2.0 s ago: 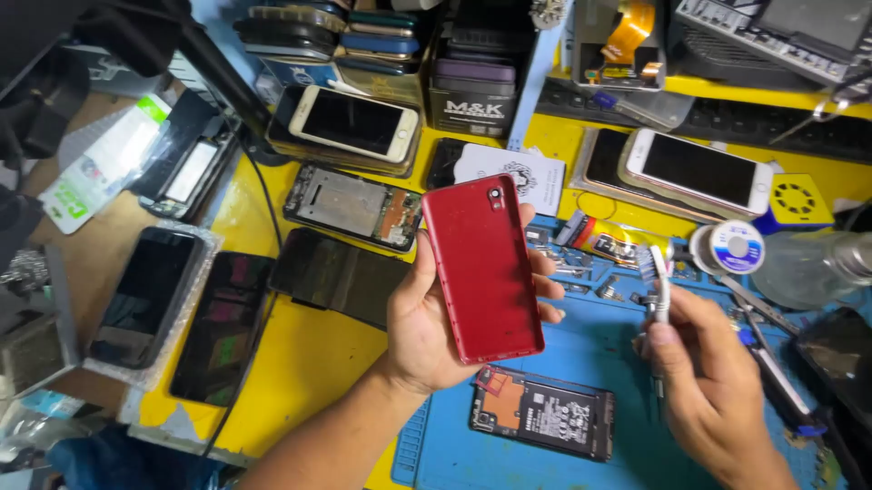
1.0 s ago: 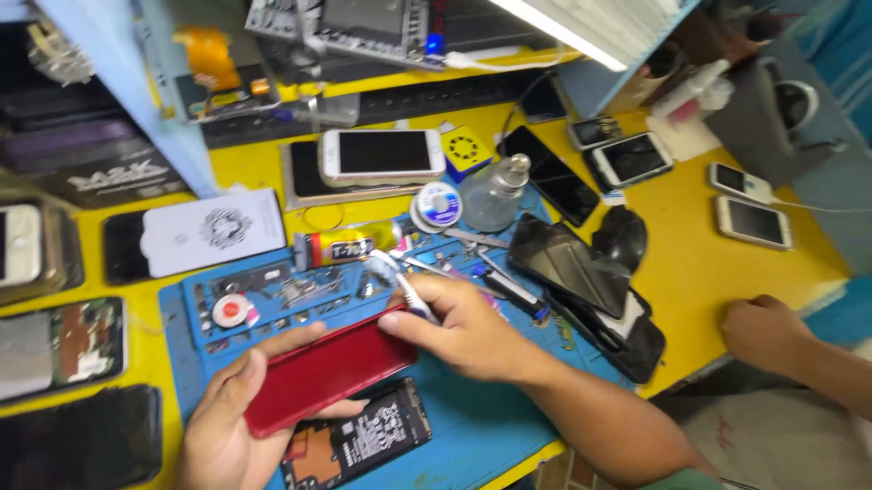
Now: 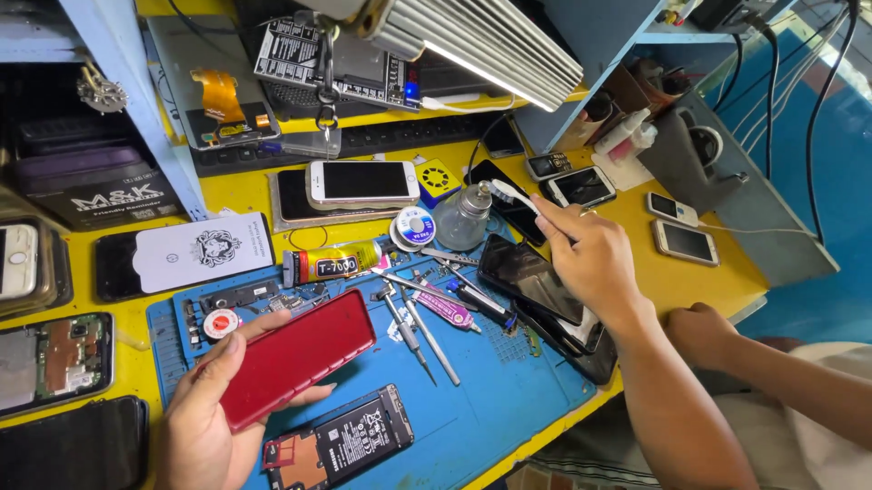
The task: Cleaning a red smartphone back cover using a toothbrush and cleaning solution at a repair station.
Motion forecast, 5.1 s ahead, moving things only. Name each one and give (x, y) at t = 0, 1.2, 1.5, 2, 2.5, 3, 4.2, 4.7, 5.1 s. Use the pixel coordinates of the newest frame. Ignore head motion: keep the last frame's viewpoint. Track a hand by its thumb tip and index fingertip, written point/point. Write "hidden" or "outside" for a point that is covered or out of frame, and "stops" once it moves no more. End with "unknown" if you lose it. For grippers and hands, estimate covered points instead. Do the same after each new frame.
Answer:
red phone back cover: (289, 358) (298, 349) (300, 354) (293, 340) (294, 339) (287, 332) (264, 342) (297, 351) (312, 369)
white and blue toothbrush: (542, 214) (524, 226) (423, 331) (390, 328) (383, 329) (430, 284) (395, 303) stops
slim metal craft knife: (416, 287) (416, 287) (416, 287) (416, 287) (416, 287) (416, 287) (426, 319) (475, 359) (429, 431)
left hand: (235, 337)/(288, 316) (243, 345)/(287, 305) (256, 366)/(294, 321) (265, 380)/(299, 327) (267, 380)/(305, 329) (250, 364)/(275, 316) (212, 364)/(263, 316) (253, 379)/(313, 333) (250, 404)/(342, 357)
right hand: (545, 224)/(538, 198) (543, 227)/(522, 205) (458, 329)/(435, 316) (433, 328)/(411, 317) (433, 325)/(409, 318) (462, 292)/(450, 272) (423, 321)/(430, 310) (432, 378)/(432, 362) (383, 443)/(386, 428)

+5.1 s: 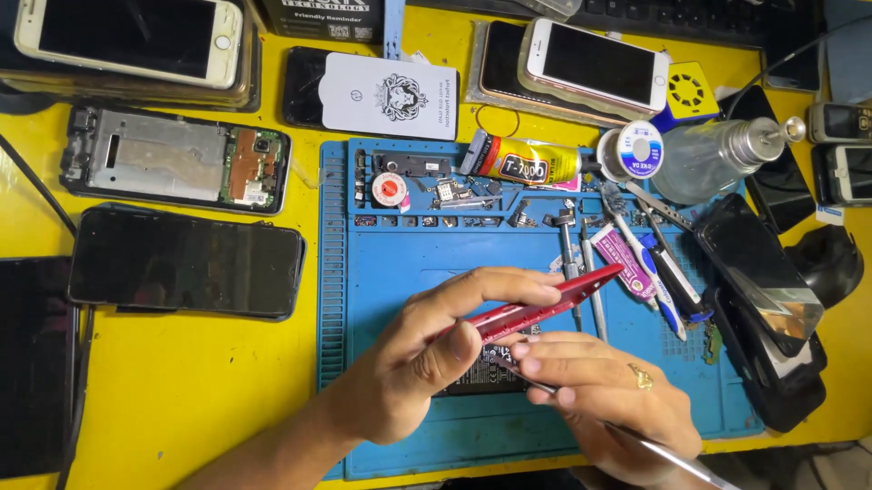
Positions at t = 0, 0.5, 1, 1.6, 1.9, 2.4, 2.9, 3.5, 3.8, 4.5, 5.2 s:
red phone back cover: (529, 310) (529, 306) (527, 301) (526, 303) (524, 297) (519, 297) (522, 300) (531, 291) (496, 278) (510, 265) (482, 271)
white and blue toothbrush: (646, 265) (646, 265) (646, 265) (646, 265) (646, 265) (646, 265) (646, 265) (646, 265) (646, 265) (658, 259) (682, 254)
slim metal craft knife: (613, 427) (599, 423) (570, 422) (572, 434) (557, 437) (567, 430) (566, 438) (573, 426) (615, 352) (677, 242) (680, 249)
left hand: (464, 335)/(549, 300) (460, 322)/(549, 302) (447, 308)/(539, 295) (451, 334)/(542, 299) (453, 333)/(539, 291) (444, 315)/(533, 284) (470, 349)/(543, 298) (459, 332)/(537, 289) (443, 274)/(507, 249) (483, 296)/(521, 251) (423, 284)/(478, 233)
right hand: (536, 403)/(558, 397) (547, 406)/(541, 401) (523, 414)/(525, 415) (514, 405)/(530, 406) (529, 417)/(519, 401) (535, 408)/(530, 402) (533, 415)/(520, 405) (517, 386)/(533, 389) (665, 333)/(658, 316) (646, 261)/(662, 237) (681, 255)/(681, 240)

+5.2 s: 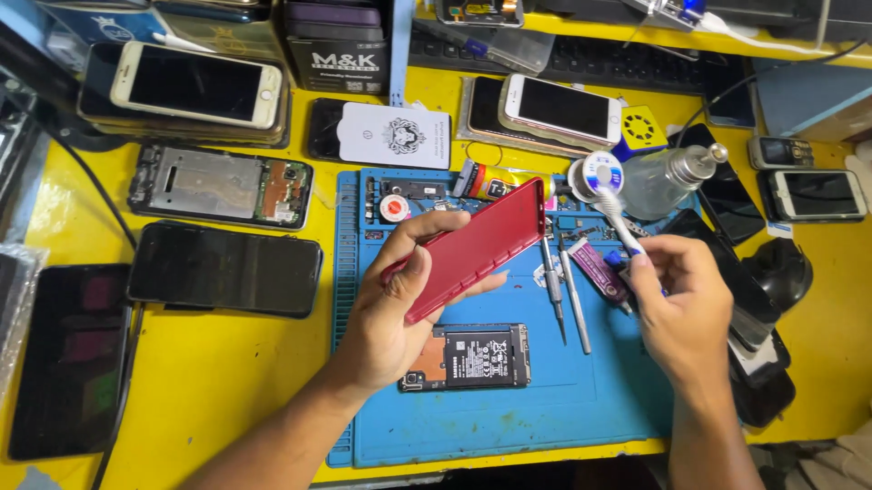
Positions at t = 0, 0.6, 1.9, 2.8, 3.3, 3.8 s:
white and blue toothbrush: (635, 250) (569, 269) (559, 273) (478, 339) (490, 328) (487, 319)
left hand: (422, 256)/(464, 226) (432, 260)/(460, 218) (422, 254)/(446, 223) (388, 251)/(446, 227) (384, 253)/(445, 228) (393, 251)/(450, 225)
right hand: (641, 257)/(640, 245) (603, 285)/(556, 255) (559, 292)/(544, 259) (491, 350)/(456, 325) (499, 348)/(467, 316) (500, 337)/(466, 307)

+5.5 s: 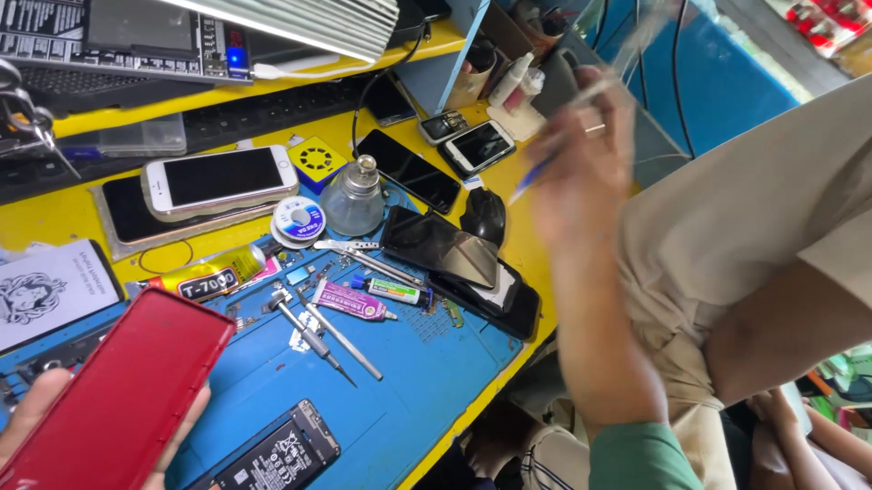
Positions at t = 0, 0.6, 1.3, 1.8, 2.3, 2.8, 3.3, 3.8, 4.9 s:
red phone back cover: (120, 402) (104, 428) (93, 424) (94, 422) (82, 434) (56, 441) (71, 440) (99, 426) (180, 417)
white and blue toothbrush: (579, 116) (418, 246) (443, 192) (444, 190) (287, 341) (260, 394) (270, 368) (290, 326) (302, 312)
left hand: outside/(48, 384) outside/(57, 394) outside/(48, 384) outside/(52, 378) outside/(52, 401) outside/(20, 416) outside/(54, 413) outside/(77, 405) outside/(126, 393)
right hand: (560, 116)/(580, 81) (421, 257)/(406, 226) (443, 199)/(430, 174) (447, 203)/(434, 175) (301, 358)/(272, 331) (286, 403)/(234, 389) (299, 377)/(244, 361) (301, 341)/(270, 316) (280, 346)/(281, 332)

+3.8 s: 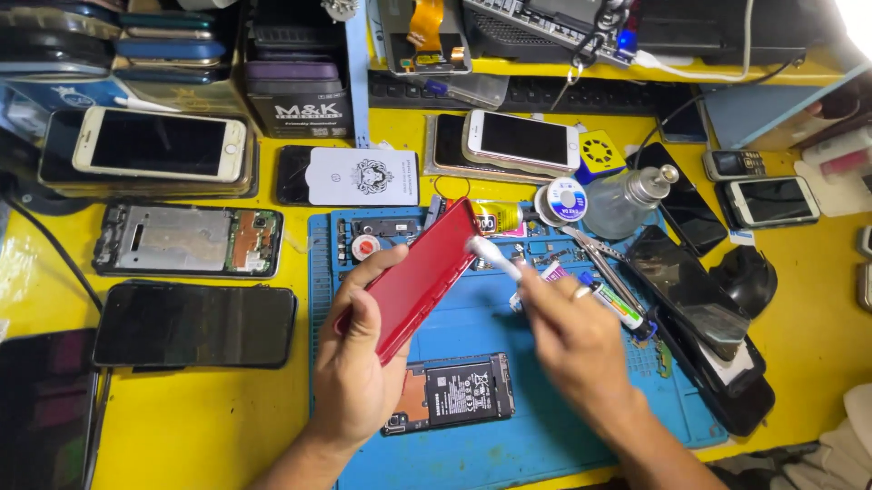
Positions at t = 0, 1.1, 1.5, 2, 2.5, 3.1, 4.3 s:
red phone back cover: (413, 279) (449, 304) (454, 335) (368, 286) (325, 285) (359, 287) (366, 296)
white and blue toothbrush: (529, 282) (556, 276) (561, 286) (521, 326) (464, 361) (493, 371) (512, 377)
left hand: (356, 294)/(400, 257) (353, 277)/(442, 266) (413, 313)/(489, 298) (308, 276)/(419, 247) (274, 301)/(375, 242) (320, 301)/(401, 249) (320, 309)/(413, 255)
right hand: (528, 299)/(520, 265) (524, 294)/(526, 282) (527, 303)/(525, 279) (513, 345)/(512, 299) (463, 381)/(450, 337) (472, 389)/(459, 368) (504, 383)/(489, 359)

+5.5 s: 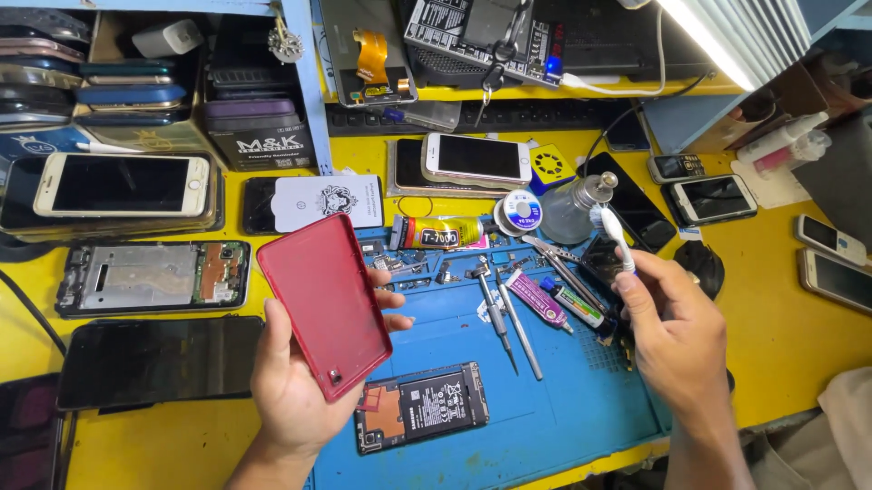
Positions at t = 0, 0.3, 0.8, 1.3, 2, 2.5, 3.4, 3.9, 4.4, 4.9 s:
red phone back cover: (324, 305) (322, 305) (374, 316) (402, 314) (299, 274) (327, 290) (329, 299) (338, 316) (310, 311) (316, 303)
white and blue toothbrush: (631, 269) (663, 248) (566, 246) (506, 259) (477, 316) (668, 217) (666, 222) (469, 372) (442, 380) (430, 397)
left hand: (271, 301)/(354, 254) (269, 300)/(352, 253) (328, 282)/(407, 264) (307, 269)/(423, 274) (264, 264)/(338, 215) (259, 279)/(364, 245) (264, 286)/(365, 251) (278, 329)/(387, 257) (254, 337)/(351, 266) (246, 305)/(353, 261)
right hand: (624, 280)/(618, 252) (656, 255)/(657, 224) (556, 257)/(548, 225) (469, 267)/(463, 266) (476, 329)/(457, 314) (664, 226)/(663, 197) (663, 230)/(658, 205) (468, 389)/(453, 349) (458, 398)/(423, 365) (439, 415)/(416, 379)

